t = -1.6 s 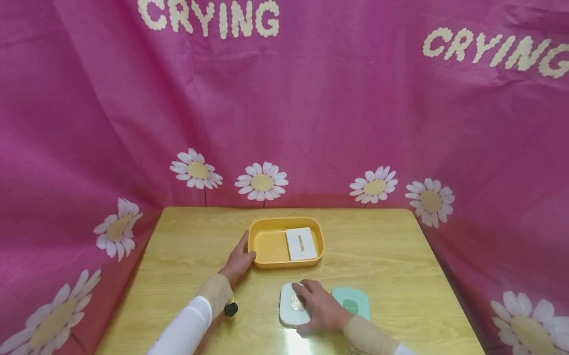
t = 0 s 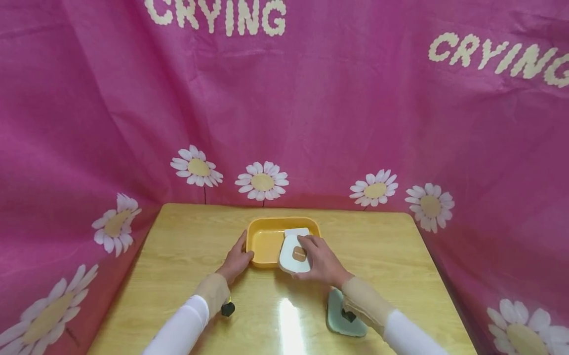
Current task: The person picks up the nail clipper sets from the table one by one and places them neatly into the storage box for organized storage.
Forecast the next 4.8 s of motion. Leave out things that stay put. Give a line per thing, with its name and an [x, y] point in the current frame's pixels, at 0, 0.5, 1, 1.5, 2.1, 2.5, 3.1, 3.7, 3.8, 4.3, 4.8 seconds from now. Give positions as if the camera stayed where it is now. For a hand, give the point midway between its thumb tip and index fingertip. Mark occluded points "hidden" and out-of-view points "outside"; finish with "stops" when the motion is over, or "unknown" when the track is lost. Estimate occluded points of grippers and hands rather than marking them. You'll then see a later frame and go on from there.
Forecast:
white nail clipper case with brown label: [299, 254] [295, 241] [289, 240] [284, 240] [281, 241] [276, 243] [267, 244] stops
right hand: [298, 252] [295, 239] [290, 238] [286, 239] [282, 244] [278, 244] [270, 247] stops

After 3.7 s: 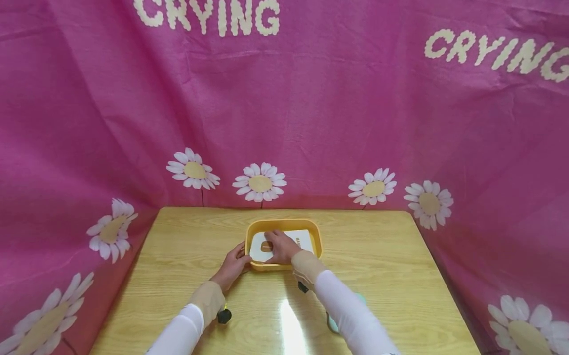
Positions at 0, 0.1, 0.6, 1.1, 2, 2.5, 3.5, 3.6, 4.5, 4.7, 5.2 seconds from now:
right hand: [269, 249] [270, 250] [270, 251] [271, 251] [268, 245] [272, 236] [310, 245] [314, 248] [338, 278] [338, 287] [336, 301]

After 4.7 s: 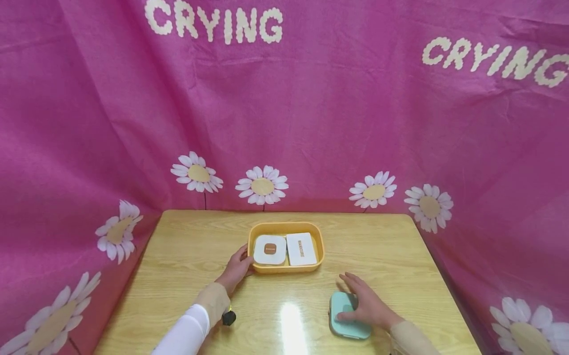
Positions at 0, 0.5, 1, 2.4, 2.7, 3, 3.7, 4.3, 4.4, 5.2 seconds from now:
mint green nail clipper case: [350, 315] [347, 314] [345, 314] [346, 308] [346, 301] [346, 290] [338, 268] [329, 256] [327, 255] [309, 245]
right hand: [340, 289] [338, 303] [337, 307] [339, 300] [340, 295] [340, 286] [333, 263] [323, 252] [321, 251] [305, 243]

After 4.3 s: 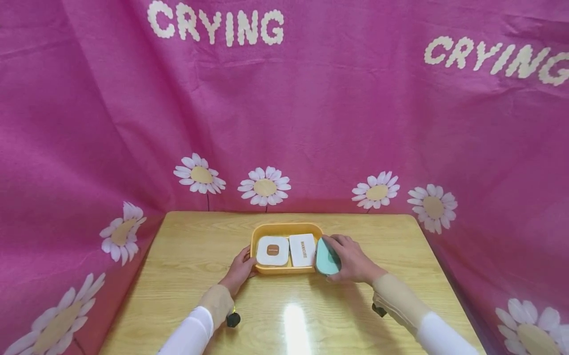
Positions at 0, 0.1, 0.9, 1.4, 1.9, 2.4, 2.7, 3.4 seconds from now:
mint green nail clipper case: [332, 256] [329, 256] [311, 246] [305, 242] [302, 246] stops
right hand: [326, 253] [324, 251] [308, 244] [303, 239] [301, 243] stops

